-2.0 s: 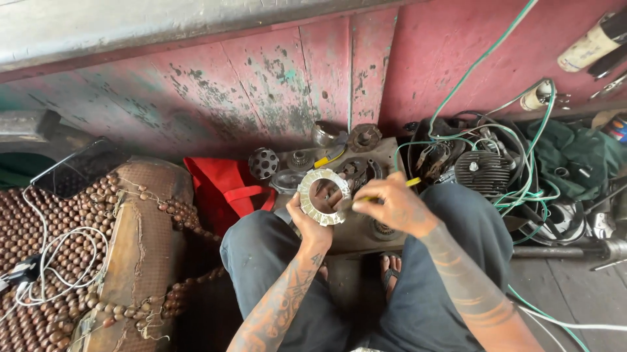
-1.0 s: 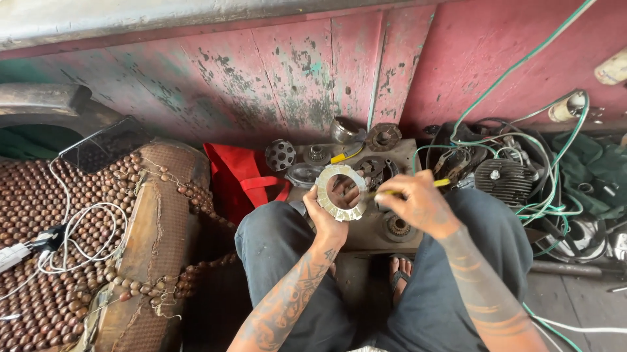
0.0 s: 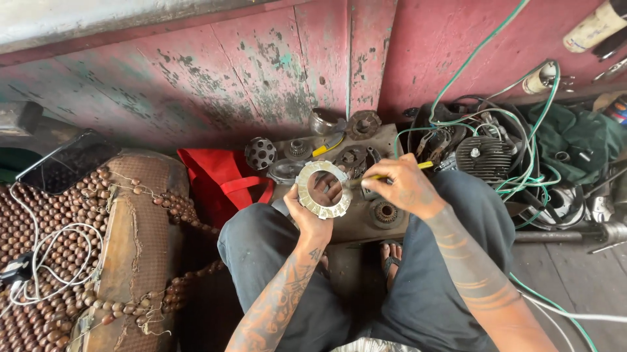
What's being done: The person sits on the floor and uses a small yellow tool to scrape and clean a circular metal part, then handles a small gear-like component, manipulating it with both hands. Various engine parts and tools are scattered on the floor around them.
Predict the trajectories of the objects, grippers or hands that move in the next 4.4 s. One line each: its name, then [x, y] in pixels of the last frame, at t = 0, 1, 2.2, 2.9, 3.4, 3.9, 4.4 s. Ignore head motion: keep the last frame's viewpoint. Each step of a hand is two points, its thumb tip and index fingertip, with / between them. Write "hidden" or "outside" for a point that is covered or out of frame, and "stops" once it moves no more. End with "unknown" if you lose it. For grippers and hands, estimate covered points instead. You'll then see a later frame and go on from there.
yellow-handled wire brush: [389, 175] [385, 175] [373, 191] [375, 188] [375, 190] [368, 191] [367, 192]
right hand: [359, 185]/[357, 184] [356, 186]/[357, 186] [344, 203]/[347, 202] [347, 202]/[347, 200] [345, 206]/[348, 204] [342, 207]/[344, 205] [341, 208]/[341, 207]

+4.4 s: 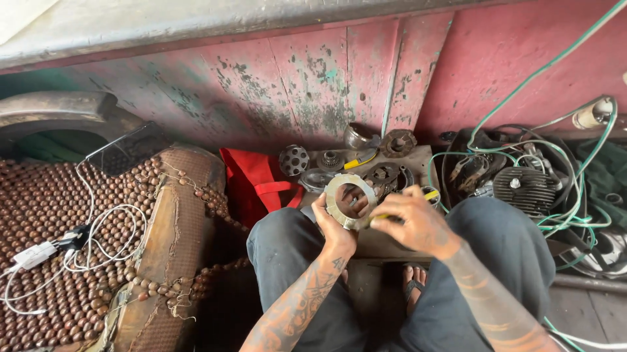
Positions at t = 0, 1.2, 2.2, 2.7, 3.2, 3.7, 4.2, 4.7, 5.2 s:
toothed clutch plate ring: [351, 201] [359, 203] [345, 234] [343, 238] [340, 236] [341, 237] [339, 238] stops
yellow-handled wire brush: [399, 209] [418, 209] [458, 233] [468, 243] [464, 243] [468, 242] [469, 237] [458, 232] [461, 234]
left hand: [323, 193]/[348, 185] [329, 194]/[355, 186] [349, 271]/[347, 237] [348, 260]/[347, 224] [346, 255]/[345, 222] [347, 261]/[345, 227] [347, 265]/[348, 227] [354, 245]/[349, 231] [340, 221]/[346, 219]
right hand: [371, 222]/[370, 221] [390, 219]/[392, 216] [434, 240]/[434, 237] [440, 248]/[445, 248] [437, 249]/[441, 247] [440, 247]/[442, 244] [441, 240]/[443, 236] [432, 237]/[436, 234] [434, 236]/[439, 235]

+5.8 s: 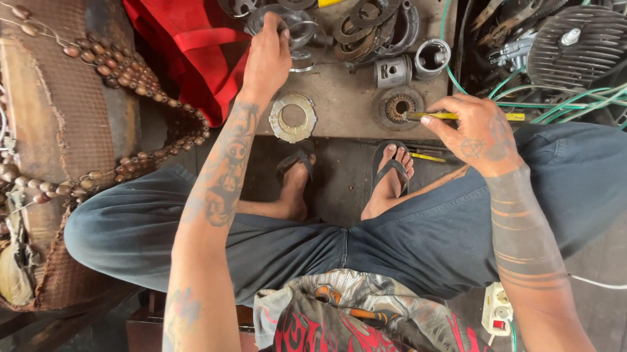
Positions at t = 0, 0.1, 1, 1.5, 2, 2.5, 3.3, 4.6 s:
yellow-handled wire brush: [463, 116] [463, 117] [494, 81] [469, 38] [395, 32] [371, 86] [416, 114] [452, 47]
thin metal wire ring: [303, 39] [303, 39] [407, 28] outside outside [358, 34] [376, 94] [395, 64]
left hand: [284, 35]/[283, 36] [283, 31]/[284, 33] [356, 23]/[360, 31] outside outside [303, 53]/outside [353, 143]/[416, 22] [363, 79]/[413, 21]
right hand: [425, 120]/[431, 116] [424, 120]/[431, 117] [513, 56]/[481, 59] [469, 47]/[447, 7] [381, 2]/[360, 10] [371, 30]/[359, 67] [386, 84]/[373, 100] [455, 23]/[461, 24]

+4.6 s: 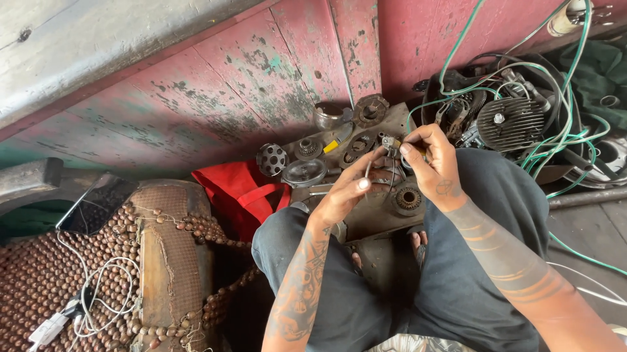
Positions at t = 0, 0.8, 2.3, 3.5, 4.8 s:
yellow-handled wire brush: [411, 154] [409, 162] [412, 159] [434, 144] [410, 159]
thin metal wire ring: [382, 173] [384, 185] [386, 184] [349, 169] [370, 187]
left hand: [367, 187]/[384, 149] [375, 185]/[389, 160] [376, 183]/[388, 164] [307, 167]/[374, 146] [358, 175]/[389, 169]
right hand: [407, 144]/[411, 143] [401, 156]/[403, 155] [399, 154]/[402, 155] [431, 139]/[433, 140] [398, 156]/[402, 156]

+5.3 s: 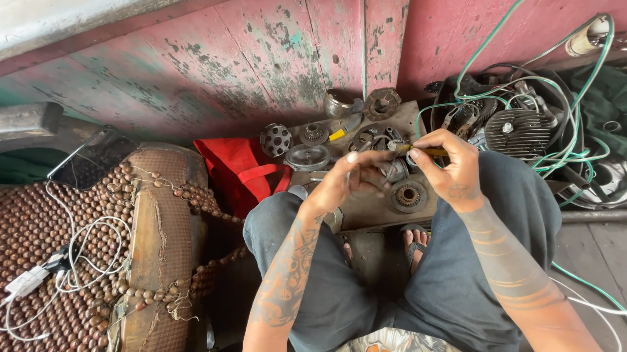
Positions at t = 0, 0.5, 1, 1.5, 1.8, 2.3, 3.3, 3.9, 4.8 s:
yellow-handled wire brush: [427, 151] [421, 158] [426, 162] [404, 180] [405, 179] [408, 170] [405, 180] [415, 186] [401, 197]
thin metal wire ring: [361, 174] [371, 169] [374, 172] [363, 162] [362, 156] [360, 150] [358, 151] [380, 162] [374, 159]
left hand: [355, 156]/[391, 156] [362, 169]/[378, 136] [369, 175]/[382, 136] [361, 175]/[363, 123] [371, 177]/[358, 118] [371, 169]/[346, 113] [375, 173]/[343, 118] [385, 188]/[380, 133] [384, 171]/[372, 131]
right hand: [412, 148]/[415, 147] [403, 155]/[404, 153] [399, 161]/[399, 159] [393, 178]/[392, 173] [394, 177]/[392, 173] [399, 170]/[397, 165] [393, 179]/[393, 175] [390, 191]/[385, 190] [389, 191]/[384, 193]

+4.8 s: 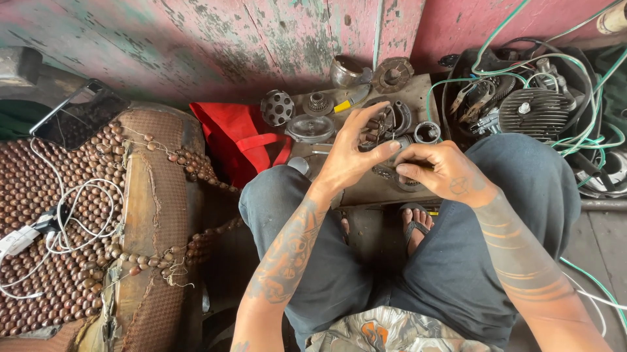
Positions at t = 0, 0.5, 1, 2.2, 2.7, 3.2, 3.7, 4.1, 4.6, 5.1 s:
yellow-handled wire brush: [411, 175] [409, 182] [409, 185] [444, 144] [449, 141] [450, 141] [454, 140] [460, 135] [475, 122] [463, 132]
thin metal wire ring: [388, 132] [397, 138] [398, 143] [395, 141] [419, 146] [419, 151] [423, 148] [417, 144] [422, 138] [414, 132]
left hand: [399, 145]/[387, 101] [400, 149]/[395, 113] [402, 158]/[399, 116] [397, 139]/[397, 105] [402, 143]/[400, 109] [432, 189]/[410, 113] [444, 192]/[394, 101] [437, 178]/[396, 105] [431, 159]/[406, 111] [425, 150]/[395, 108]
right hand: [399, 167]/[393, 169] [400, 172]/[392, 180] [399, 176]/[390, 184] [405, 152]/[407, 148] [407, 147]/[408, 144] [408, 146]/[412, 139] [410, 140]/[416, 138] [420, 134]/[425, 132] [431, 125]/[436, 125] [424, 129]/[427, 129]

